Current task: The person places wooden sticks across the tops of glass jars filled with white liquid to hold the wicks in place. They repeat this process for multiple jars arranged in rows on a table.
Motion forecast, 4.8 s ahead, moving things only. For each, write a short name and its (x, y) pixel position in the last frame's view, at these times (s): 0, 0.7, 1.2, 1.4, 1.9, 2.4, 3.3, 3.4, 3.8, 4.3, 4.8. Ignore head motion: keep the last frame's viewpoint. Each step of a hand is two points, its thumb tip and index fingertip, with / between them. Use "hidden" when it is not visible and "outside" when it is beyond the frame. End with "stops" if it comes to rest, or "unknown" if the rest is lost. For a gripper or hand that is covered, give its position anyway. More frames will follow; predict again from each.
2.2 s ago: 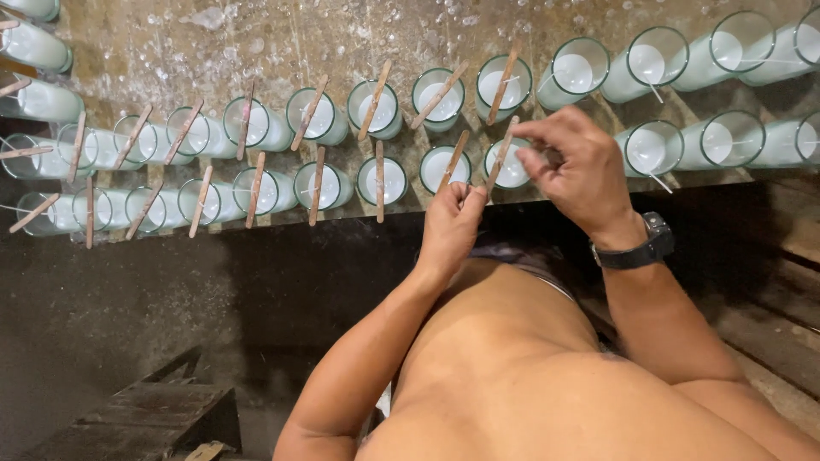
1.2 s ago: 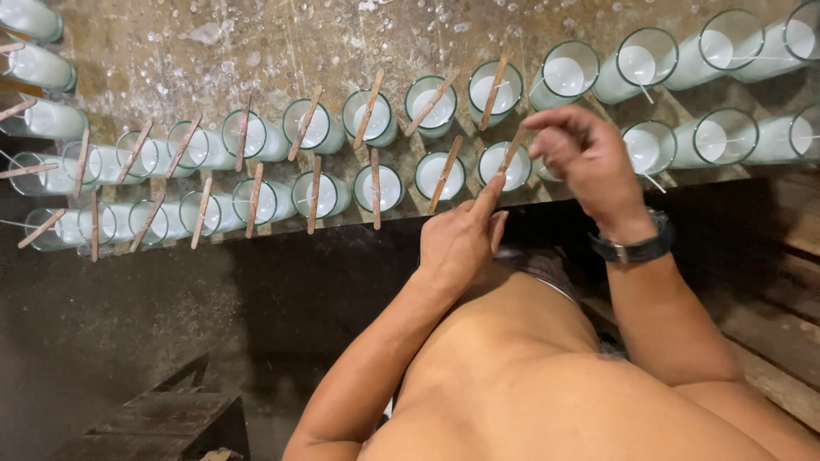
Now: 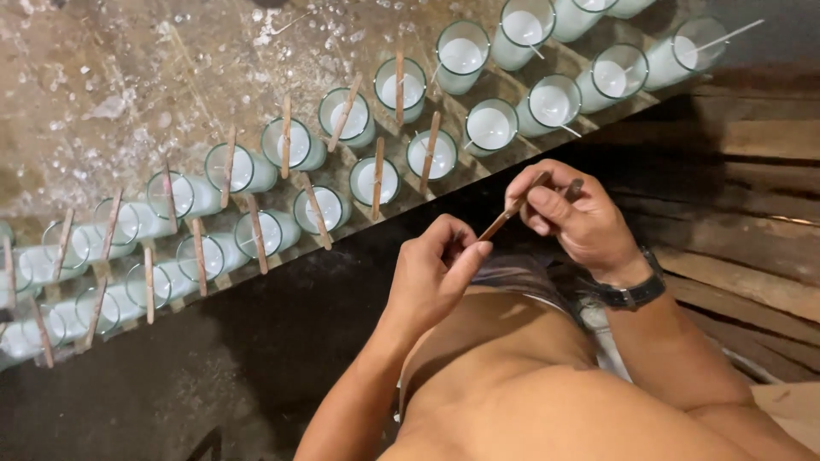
wooden stick: (512, 209) (485, 69) (428, 59) (432, 55) (465, 28) (481, 14) (477, 16) (476, 21) (479, 31) (470, 33) (476, 28)
wooden stick: (573, 191) (557, 20) hidden hidden hidden hidden hidden hidden (499, 26) outside outside
left hand: (483, 245)/(473, 248) (455, 98)/(445, 91) (407, 90)/(406, 103) (410, 89)/(409, 103) (444, 55)/(441, 73) (456, 40)/(449, 58) (473, 32)/(455, 68) (470, 38)/(455, 71) (473, 32)/(459, 68) (468, 35)/(446, 43) (448, 51)/(451, 51)
right hand: (529, 187)/(510, 184) (510, 36)/(494, 40) (446, 80)/(451, 69) (447, 64)/(453, 56) (470, 42)/(475, 41) (486, 30)/(487, 31) (487, 16)/(488, 3) (486, 18)/(486, 10) (488, 15)/(486, 10) (486, 8)/(485, 7) outside

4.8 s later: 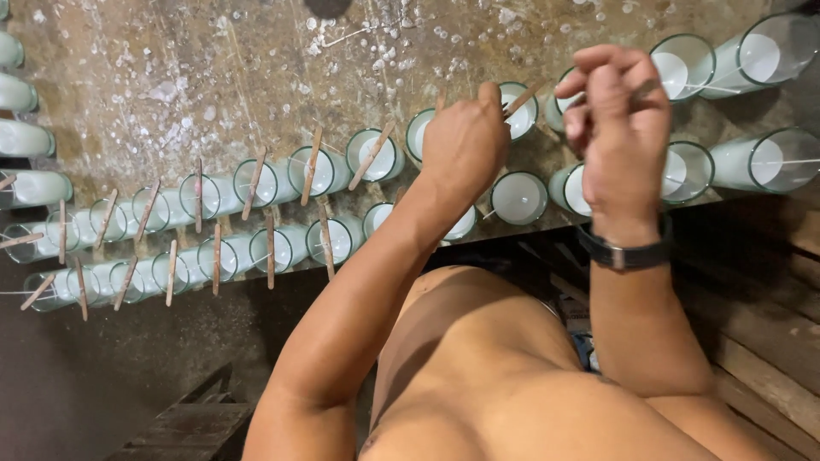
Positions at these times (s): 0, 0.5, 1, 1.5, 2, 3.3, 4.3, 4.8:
wooden stick: (520, 101) (504, 114) stops
wooden stick: (639, 93) (573, 197) (472, 225) (486, 217) (494, 210) (510, 211) (518, 195) (536, 228)
left hand: (484, 120)/(488, 119) (554, 216)/(543, 217) (465, 251)/(469, 258) (480, 245)/(484, 261) (485, 236)/(490, 252) (502, 249)/(497, 207) (512, 239)/(515, 191) (445, 279)/(444, 275)
right hand: (600, 67)/(581, 68) (627, 136)/(563, 134) (500, 210)/(504, 212) (507, 206)/(508, 209) (516, 203)/(512, 208) (526, 240)/(537, 241) (540, 222)/(533, 240) (558, 306)/(562, 332)

